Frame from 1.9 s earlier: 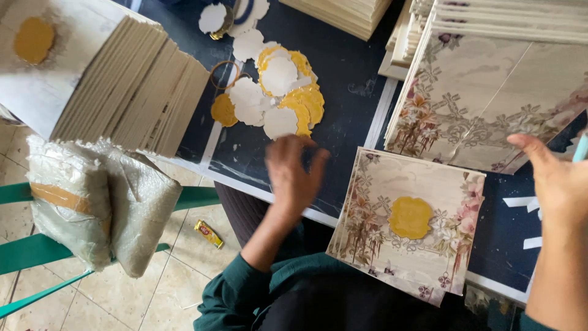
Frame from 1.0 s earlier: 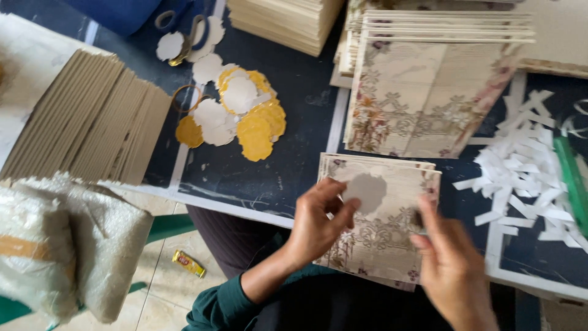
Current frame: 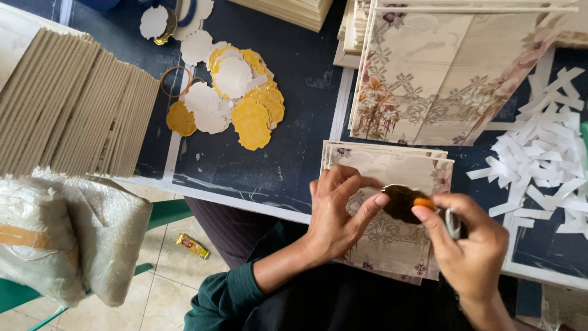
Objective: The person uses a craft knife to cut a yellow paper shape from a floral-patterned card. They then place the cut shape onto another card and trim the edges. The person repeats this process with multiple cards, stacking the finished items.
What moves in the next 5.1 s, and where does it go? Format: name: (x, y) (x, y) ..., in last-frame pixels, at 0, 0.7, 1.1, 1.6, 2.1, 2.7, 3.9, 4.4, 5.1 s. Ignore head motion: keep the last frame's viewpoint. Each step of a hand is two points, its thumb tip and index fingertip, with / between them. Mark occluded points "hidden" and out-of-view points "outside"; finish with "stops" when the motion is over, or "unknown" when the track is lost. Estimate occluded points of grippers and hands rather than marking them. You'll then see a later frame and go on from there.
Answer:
light blue craft knife: (453, 223) (423, 210) (408, 204) (515, 98) (521, 216) (393, 198) (413, 206) (419, 192) (554, 208)
floral folded card: (450, 78) (450, 78) (450, 78) (443, 77) (437, 179) (379, 214) stops
floral folded card: hidden hidden hidden hidden (444, 77) (444, 77) (444, 77) (444, 77) (494, 111)
gold scalloped seal: (404, 203) (387, 207) (382, 207) (383, 209) hidden hidden hidden hidden hidden
gold scalloped seal: hidden hidden hidden (253, 135) (235, 130) (384, 187) (381, 206) stops
left hand: (384, 199)/(381, 186) (376, 202)/(362, 205) (374, 201)/(352, 208) (276, 143)/(245, 132) (229, 148)/(222, 137) (382, 210)/(373, 230) (369, 200)/(352, 207) (361, 196)/(339, 201) (251, 134)/(248, 123)
right hand: (418, 212)/(433, 201) (399, 203)/(413, 203) (391, 204)/(410, 203) (463, 92)/(523, 67) (496, 202)/(510, 201) (401, 214)/(399, 179) (395, 203)/(404, 200) (398, 187)/(421, 181) (548, 167)/(555, 159)

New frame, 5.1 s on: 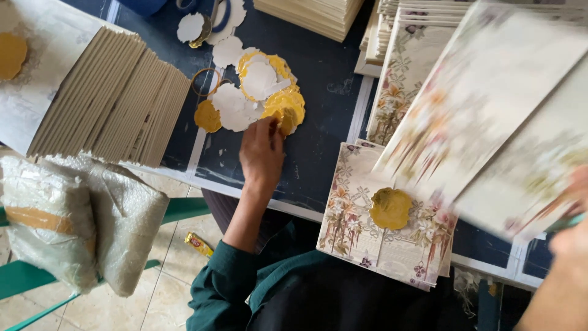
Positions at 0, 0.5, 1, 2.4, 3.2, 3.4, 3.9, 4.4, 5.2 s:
light blue craft knife: (568, 222) (483, 242) (447, 226) (436, 230) (451, 193) (527, 122) (574, 202) (472, 242) (507, 181)
floral folded card: (510, 124) (391, 223) (390, 228) (390, 228) (390, 228) (390, 228) (390, 228) hidden hidden
floral folded card: (409, 74) (409, 74) (409, 74) (409, 74) (409, 74) (464, 94) (474, 140) (387, 234) (390, 228)
gold scalloped seal: (283, 120) (303, 148) (310, 142) (401, 222) (388, 224) (388, 224) (388, 224) hidden hidden
gold scalloped seal: hidden hidden hidden (328, 147) (328, 147) (329, 147) (304, 133) (358, 164) (422, 195)
left hand: (275, 133)/(273, 122) (288, 158)/(291, 154) (294, 157)/(298, 146) (384, 217)/(375, 213) (367, 200)/(349, 198) (313, 166)/(327, 148) (306, 144)/(299, 134) (354, 183)/(361, 183) (411, 205)/(416, 206)
right hand: (563, 182)/(570, 175) (449, 245)/(478, 217) (431, 232)/(442, 198) (411, 227)/(420, 212) (417, 191)/(449, 183) (468, 122)/(534, 111) (533, 180)/(551, 187) (441, 246)/(467, 215) (495, 202)/(511, 175)

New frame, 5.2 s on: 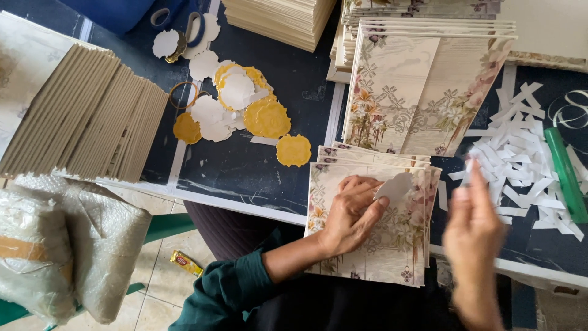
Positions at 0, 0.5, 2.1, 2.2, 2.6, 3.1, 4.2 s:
light blue craft knife: (469, 172) (445, 216) hidden (514, 234) (443, 237) (338, 161) hidden
floral folded card: (423, 94) (423, 94) hidden (453, 135) (373, 222) (368, 227) (368, 227)
gold scalloped seal: (394, 189) (400, 198) (366, 216) (366, 216) hidden hidden hidden
gold scalloped seal: hidden hidden (274, 194) (266, 184) (254, 176) (223, 174) (391, 199)
left hand: (384, 200)/(390, 201) (384, 217)/(371, 182) (277, 212)/(273, 202) (269, 203)/(266, 194) (238, 190)/(251, 168) (217, 177)/(206, 173) (377, 208)/(381, 192)
right hand: (460, 192)/(472, 166) (413, 204)/(422, 200) unknown

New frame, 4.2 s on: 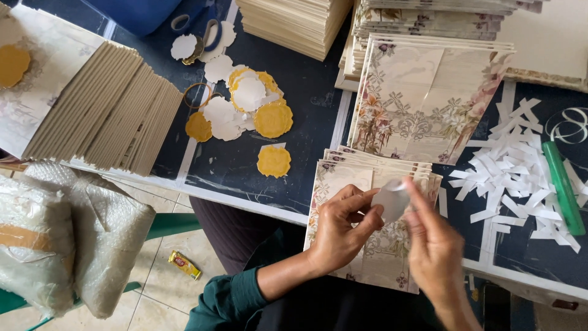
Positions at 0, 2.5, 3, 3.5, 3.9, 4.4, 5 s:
light blue craft knife: hidden (501, 235) (426, 230) (410, 207) (422, 207) (436, 208) (447, 217)
floral folded card: (427, 101) (426, 193) (377, 216) (377, 216) (377, 216) (377, 216) (371, 216)
gold scalloped seal: (273, 161) (263, 176) (399, 209) (414, 196) (393, 193) (394, 198) (415, 205)
left hand: (378, 209)/(383, 194) (255, 187)/(250, 184) (394, 222)/(388, 214) (399, 212)/(398, 229) (382, 201)/(380, 224) (374, 203)/(367, 186) (372, 180)/(367, 159)
right hand: (416, 214)/(420, 181) (472, 222)/(481, 226) (402, 220)/(413, 214) (404, 224)/(416, 189) (497, 201)/(518, 162) (405, 207)/(416, 197) (431, 210)/(433, 200)

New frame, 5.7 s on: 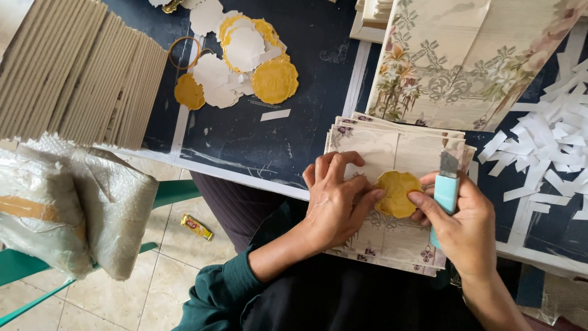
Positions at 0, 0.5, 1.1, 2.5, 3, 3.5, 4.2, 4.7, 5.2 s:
light blue craft knife: (445, 194) (424, 186) (553, 85) hidden (495, 227) (479, 220) (492, 218) (502, 216) (467, 199)
floral folded card: (464, 60) (464, 60) (483, 53) hidden (398, 211) (389, 208) stops
gold scalloped seal: hidden hidden hidden hidden (264, 83) (268, 118) (403, 207) (455, 206) (429, 201)
white paper strip: (275, 115) (275, 115) (291, 145) hidden hidden hidden hidden hidden hidden
left hand: (383, 192)/(369, 195) (381, 190)/(357, 199) (285, 148)/(286, 132) (456, 127)/(446, 133) (282, 96)/(272, 87) (282, 122)/(283, 114) (385, 205)/(377, 201) (409, 185)/(425, 167) (381, 174)/(383, 161)
right hand: (412, 194)/(423, 183) (400, 195)/(417, 184) (499, 80)/(534, 95) unknown

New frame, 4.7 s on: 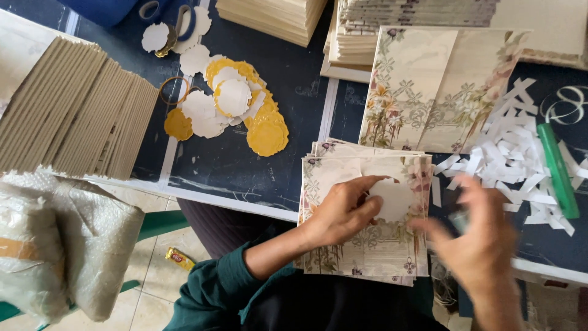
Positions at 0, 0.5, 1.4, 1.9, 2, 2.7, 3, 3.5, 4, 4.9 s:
light blue craft knife: (459, 221) (430, 208) (427, 203) (408, 196) (408, 196) (514, 105) (535, 205) (517, 267) (445, 232) (390, 243)
floral folded card: (439, 89) (439, 89) (439, 89) (439, 89) (439, 89) (457, 82) (476, 113) (489, 157) (366, 225) (366, 225)
gold scalloped seal: (390, 200) (381, 202) (357, 193) (357, 197) (357, 198) (351, 221) (351, 221) (351, 221) hidden hidden
gold scalloped seal: hidden hidden hidden hidden hidden (268, 135) (266, 138) (292, 144) (327, 152) (384, 202)
left hand: (378, 197)/(391, 182) (353, 189)/(355, 178) (361, 200)/(349, 202) (357, 206)/(340, 218) (357, 206)/(340, 218) (280, 153)/(260, 134) (268, 148)/(259, 160) (274, 194)/(281, 200) (327, 170)/(325, 154) (385, 218)/(386, 213)
right hand: (409, 224)/(459, 180) (393, 212)/(406, 199) (392, 203)/(401, 191) (378, 205)/(394, 194) (377, 206)/(396, 194) (468, 102)/(501, 102) (525, 157)/(526, 151) (543, 221)/(533, 237) (427, 238)/(446, 198) (400, 223)/(391, 213)

